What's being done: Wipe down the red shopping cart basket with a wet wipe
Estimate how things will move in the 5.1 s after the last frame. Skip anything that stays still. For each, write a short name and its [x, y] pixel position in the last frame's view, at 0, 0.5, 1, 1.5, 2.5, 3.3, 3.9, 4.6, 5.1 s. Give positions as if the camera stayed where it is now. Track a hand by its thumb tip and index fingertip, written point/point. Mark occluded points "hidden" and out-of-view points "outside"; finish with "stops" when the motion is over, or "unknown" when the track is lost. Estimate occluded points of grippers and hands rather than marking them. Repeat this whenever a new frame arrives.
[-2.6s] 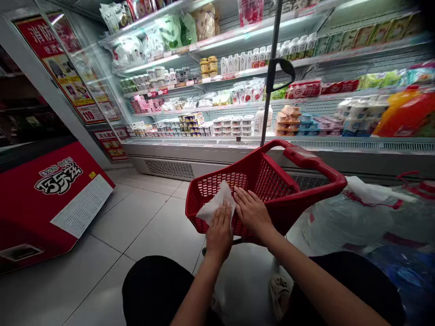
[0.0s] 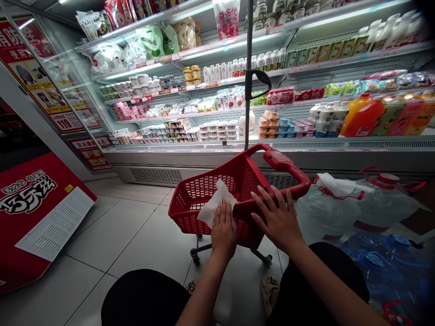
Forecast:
white wet wipe: [217, 202] [222, 197] [208, 196] [224, 194] [237, 191] [220, 199] [216, 200] [182, 211] [205, 211]
left hand: [230, 220]/[230, 200] [230, 220]/[233, 200] [219, 214]/[217, 196] [233, 216]/[237, 196] [254, 213]/[254, 192] [232, 221]/[233, 201] [230, 219]/[228, 200] [193, 223]/[193, 207] [217, 232]/[219, 211]
right hand: [253, 213]/[253, 192] [252, 213]/[252, 191] [253, 209]/[253, 186] [250, 212]/[257, 186] [250, 213]/[255, 187] [231, 220]/[235, 194] [233, 218]/[237, 192] [238, 212]/[239, 190] [220, 218]/[219, 200]

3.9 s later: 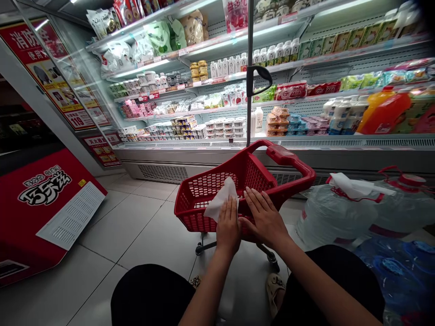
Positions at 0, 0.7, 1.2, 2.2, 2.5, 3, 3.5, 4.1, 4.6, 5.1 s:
red shopping cart: [240, 192] [238, 192] [241, 187] [245, 187] [246, 187] [250, 187] [250, 187] [251, 189] [251, 189] [248, 188]
white wet wipe: [222, 198] [188, 209] [211, 209] [210, 217] [221, 218] [227, 216] [220, 206] [234, 218] [221, 209] [242, 213]
left hand: [237, 218]/[236, 198] [200, 221]/[199, 205] [223, 230]/[226, 210] [220, 230]/[221, 211] [226, 238]/[233, 220] [228, 244]/[237, 223] [225, 226]/[227, 211] [234, 245]/[242, 225] [222, 234]/[228, 216] [244, 243]/[254, 225]
right hand: [240, 217]/[245, 191] [245, 211]/[247, 189] [227, 217]/[226, 198] [238, 214]/[236, 195] [249, 212]/[245, 194] [255, 213]/[252, 195] [252, 207]/[251, 190] [251, 216]/[251, 197] [251, 215]/[252, 196] [255, 212]/[254, 193]

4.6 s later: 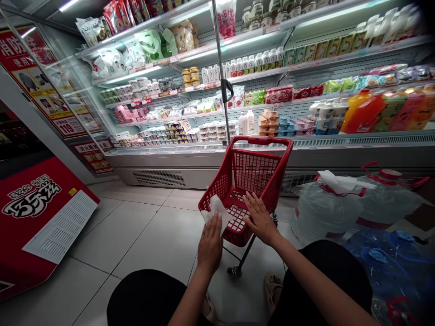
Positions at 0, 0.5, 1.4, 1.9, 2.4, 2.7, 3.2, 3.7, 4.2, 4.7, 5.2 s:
red shopping cart: [244, 190] [241, 189] [237, 191] [236, 191] [234, 190] [232, 189] [233, 189] [237, 187] [240, 187] [244, 187] [241, 190]
white wet wipe: [216, 211] [236, 213] [239, 217] [198, 204] [251, 213] [248, 211] [216, 211] [218, 204] [228, 205] [231, 204] [247, 216]
left hand: [218, 236]/[223, 217] [239, 243]/[248, 225] [234, 245]/[245, 229] [200, 225]/[201, 210] [255, 242]/[259, 223] [250, 240]/[258, 222] [216, 235]/[222, 217] [220, 226]/[222, 210] [225, 228]/[231, 211] [225, 228]/[235, 213] [235, 238]/[249, 223]
right hand: [245, 215]/[245, 197] [249, 212]/[247, 193] [249, 217]/[246, 198] [250, 212]/[245, 195] [261, 210]/[251, 193] [258, 211]/[256, 194] [258, 212]/[257, 195] [253, 215]/[253, 198] [246, 217]/[244, 201] [253, 218]/[245, 201] [264, 219]/[253, 203]

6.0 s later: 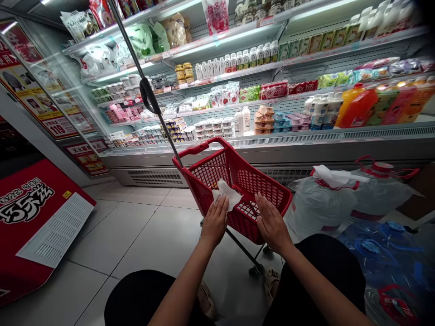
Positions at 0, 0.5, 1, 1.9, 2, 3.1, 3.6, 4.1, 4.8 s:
red shopping cart: [232, 190] [231, 191] [232, 191] [231, 190] [231, 191] [217, 196] stops
white wet wipe: [227, 195] [244, 204] [231, 196] [214, 186] [213, 187] [194, 192] [182, 188] [205, 193] [226, 210]
left hand: [226, 215]/[231, 199] [241, 230]/[249, 212] [231, 220]/[235, 202] [217, 202]/[219, 188] [216, 202]/[218, 188] [199, 212]/[201, 195] [183, 208]/[186, 191] [211, 214]/[212, 196] [197, 203]/[199, 186]
right hand: [260, 215]/[258, 196] [261, 214]/[259, 195] [257, 213]/[254, 196] [257, 213]/[250, 196] [257, 212]/[250, 196] [239, 204]/[232, 190] [242, 204]/[234, 189] [241, 203]/[234, 187] [249, 217]/[230, 205]

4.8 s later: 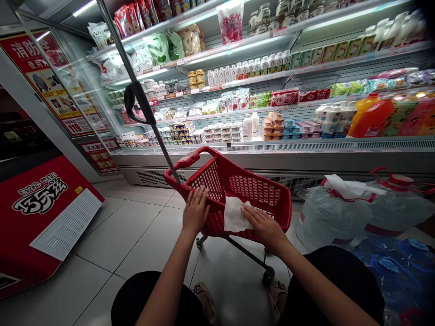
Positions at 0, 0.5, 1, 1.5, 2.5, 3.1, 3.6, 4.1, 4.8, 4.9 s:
white wet wipe: [236, 215] [227, 210] [237, 212] [249, 220] [225, 210] [220, 205] [218, 201] [226, 205] [248, 212] [248, 211]
left hand: [207, 205]/[210, 189] [201, 210]/[203, 190] [200, 211]/[203, 191] [201, 212]/[202, 191] [199, 217]/[201, 195] [199, 215]/[201, 195] [200, 213]/[200, 193] [208, 211]/[209, 191] [213, 215]/[214, 193] [216, 215]/[215, 193]
right hand: [259, 224]/[241, 209] [228, 217]/[224, 199] [232, 229]/[221, 211] [258, 234]/[242, 218] [226, 226]/[214, 213] [212, 222]/[206, 204] [206, 216]/[205, 200] [227, 220]/[222, 203] [249, 229]/[244, 210] [243, 225]/[240, 207]

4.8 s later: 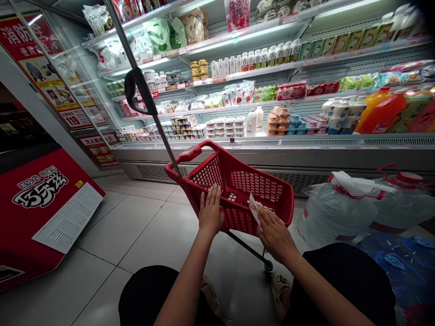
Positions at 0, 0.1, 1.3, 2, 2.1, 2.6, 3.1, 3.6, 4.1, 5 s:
red shopping cart: [231, 190] [231, 189] [228, 187] [226, 186] [227, 186] [226, 184] [226, 184] [224, 184] [224, 184] [220, 184]
white wet wipe: [256, 207] [256, 207] [247, 201] [247, 203] [239, 201] [252, 211] [262, 203] [249, 207] [264, 196] [261, 195]
left hand: [219, 210]/[220, 188] [222, 210]/[221, 187] [230, 214]/[235, 192] [230, 210]/[230, 189] [227, 209]/[227, 189] [227, 216]/[232, 194] [231, 219]/[238, 200] [232, 218]/[233, 197] [231, 218]/[233, 197] [245, 222]/[235, 198]
right hand: [257, 224]/[252, 205] [250, 221]/[248, 202] [249, 219]/[241, 200] [247, 221]/[244, 200] [240, 219]/[235, 198] [255, 234]/[245, 212] [269, 226]/[260, 209] [250, 231]/[243, 213] [265, 214]/[259, 198] [267, 207]/[258, 197]

